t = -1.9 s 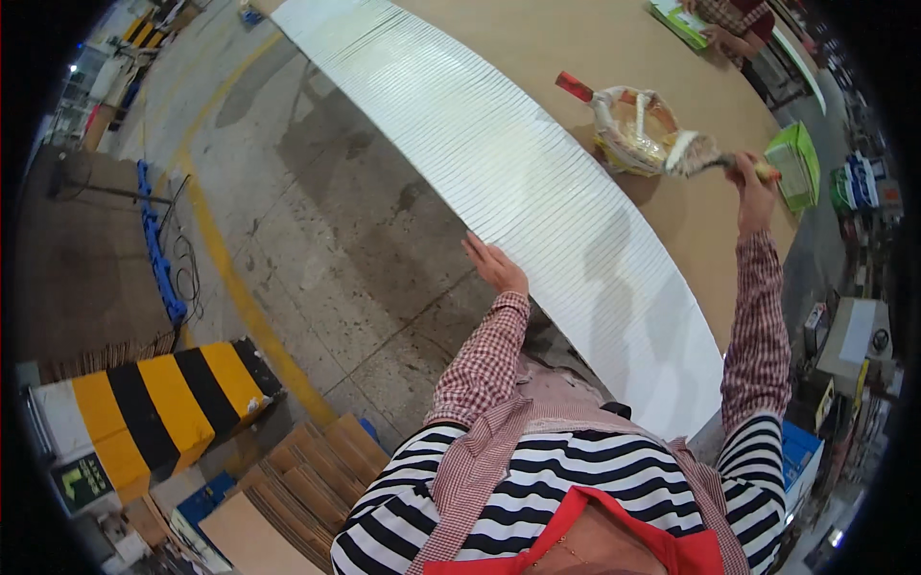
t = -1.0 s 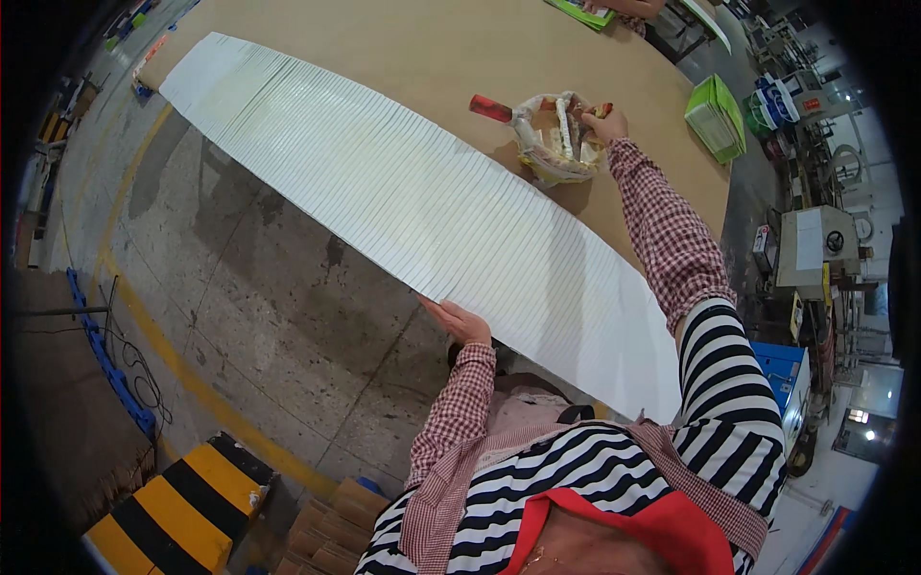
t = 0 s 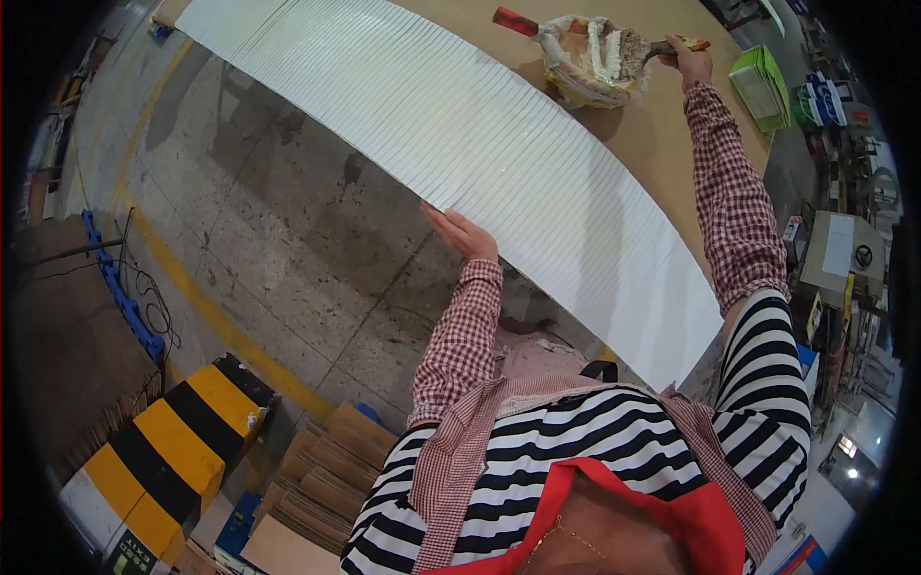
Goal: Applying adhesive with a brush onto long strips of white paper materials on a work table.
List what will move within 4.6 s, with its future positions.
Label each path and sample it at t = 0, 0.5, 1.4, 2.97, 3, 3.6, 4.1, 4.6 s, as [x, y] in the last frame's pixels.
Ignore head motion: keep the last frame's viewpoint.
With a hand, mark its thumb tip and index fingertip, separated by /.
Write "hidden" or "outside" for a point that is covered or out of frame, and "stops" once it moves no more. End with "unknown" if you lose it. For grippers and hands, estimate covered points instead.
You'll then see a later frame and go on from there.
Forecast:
wide glue brush: [651, 52] [687, 225] [684, 290] [684, 282] [673, 264] [696, 319] [684, 193] [609, 180]
left hand: [446, 211]/[424, 203] [520, 259]/[487, 249] [521, 263]/[491, 250] [492, 237]/[461, 229] [493, 238]/[461, 230] unknown
right hand: [666, 35]/[666, 37] [711, 224]/[706, 223] [694, 289]/[691, 289] [691, 280]/[691, 280] [686, 262]/[685, 262] [703, 315]/[704, 318] [716, 188]/[702, 184] [622, 171]/[620, 174]

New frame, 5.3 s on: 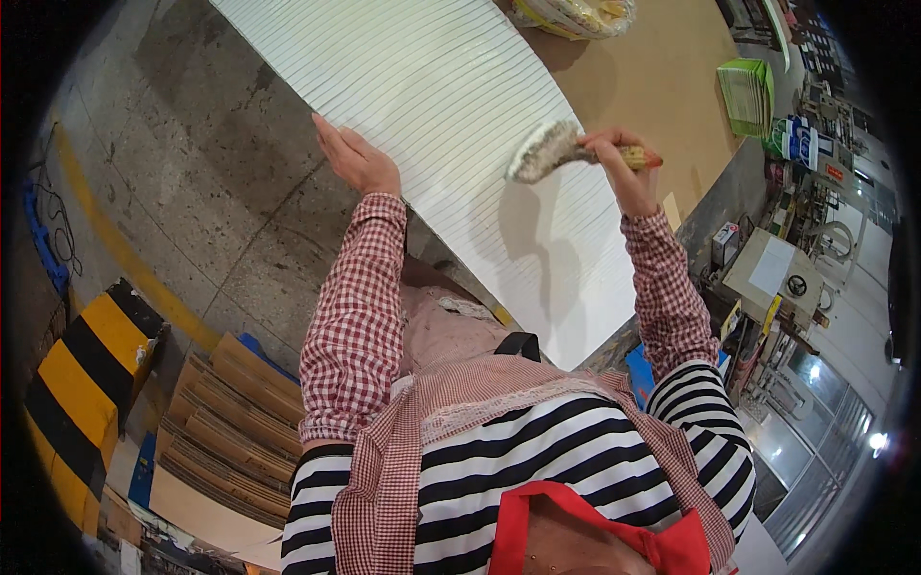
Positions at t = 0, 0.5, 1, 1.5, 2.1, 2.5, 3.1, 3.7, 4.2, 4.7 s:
wide glue brush: [573, 151] [586, 175] [593, 205] [601, 215] [566, 127] [578, 139] [532, 81] [555, 155] [527, 198] [498, 179]
left hand: [345, 129]/[317, 118] [342, 128]/[315, 116] [342, 127]/[315, 114] [339, 125]/[313, 115] [347, 126]/[320, 114] [346, 126]/[319, 117] [347, 127]/[322, 116] [348, 128]/[322, 117] [421, 193]/[386, 173] [421, 190]/[390, 170]
right hand: [594, 138]/[586, 141] [610, 164]/[602, 166] [618, 200]/[612, 203] [626, 210]/[618, 213] [589, 119]/[581, 124] [607, 134]/[598, 143] [549, 68]/[546, 74] [568, 137]/[573, 149] [544, 203]/[548, 204] [513, 182]/[518, 182]

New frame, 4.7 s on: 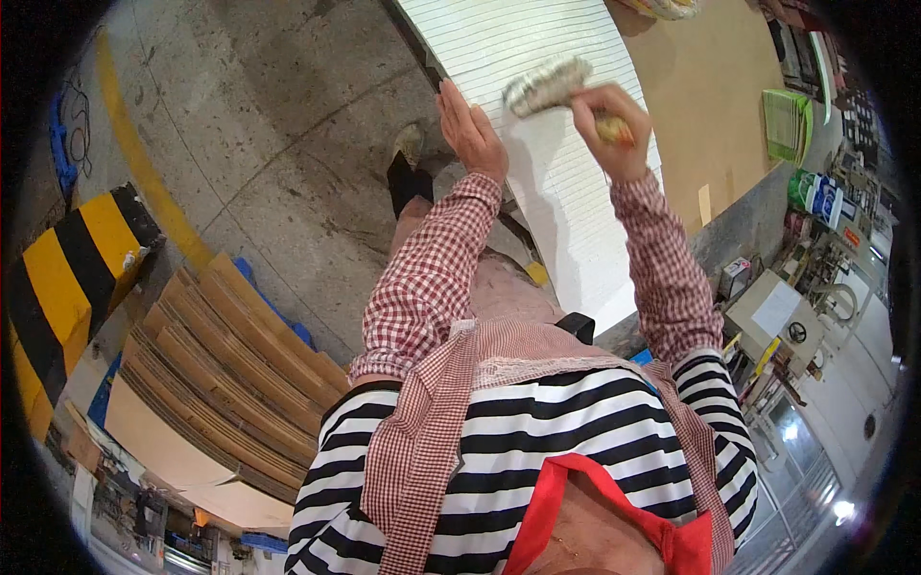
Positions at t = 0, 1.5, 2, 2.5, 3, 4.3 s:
wide glue brush: [566, 96] [595, 181] [600, 202] [614, 213] [631, 155] [641, 156]
left hand: [476, 105]/[447, 82] [494, 147]/[468, 121] [493, 141]/[466, 116] [510, 174]/[476, 149] [503, 182]/[477, 156] [439, 77]/[414, 67]
right hand: [580, 102]/[584, 104] [605, 195]/[611, 195] [605, 216]/[611, 218] [619, 230]/[625, 229] [644, 166]/[644, 167] [652, 162]/[649, 164]

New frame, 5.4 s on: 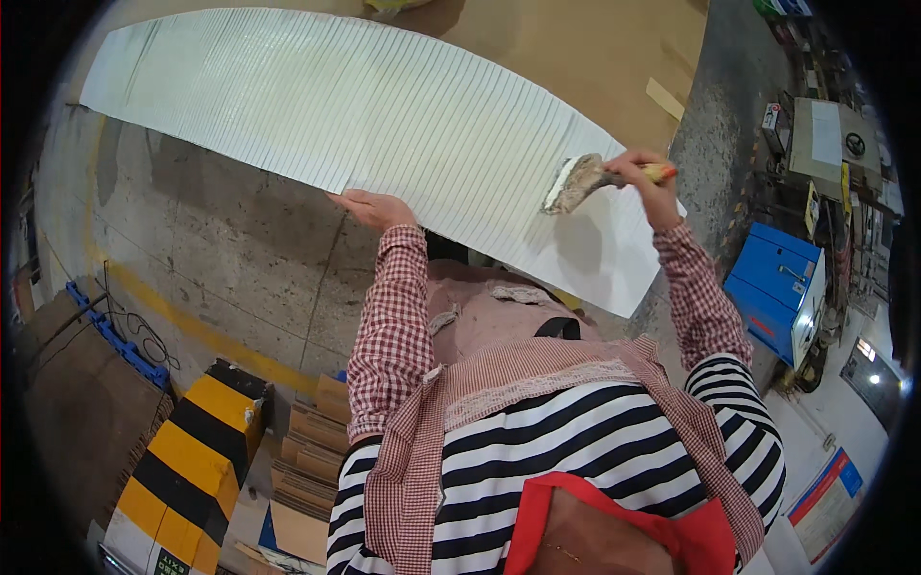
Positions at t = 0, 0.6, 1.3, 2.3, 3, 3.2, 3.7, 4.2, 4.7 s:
wide glue brush: [597, 178] [511, 104] [520, 119] [574, 142] [608, 184] [626, 216] [606, 234] [617, 207] [657, 189]
left hand: [346, 193]/[330, 194] [352, 193]/[336, 194] [348, 196]/[334, 197] [414, 214]/[397, 210] [408, 215]/[395, 211] [407, 217]/[393, 212] [404, 217]/[384, 213] [403, 213]/[388, 211] [313, 17]/outside
right hand: [619, 165]/[615, 169] [526, 95]/[521, 98] [526, 114]/[527, 118] [592, 134]/[587, 140] [629, 177]/[623, 183] [639, 202]/[633, 205] [619, 234]/[619, 235] [635, 202]/[631, 208] [677, 211]/[684, 193]

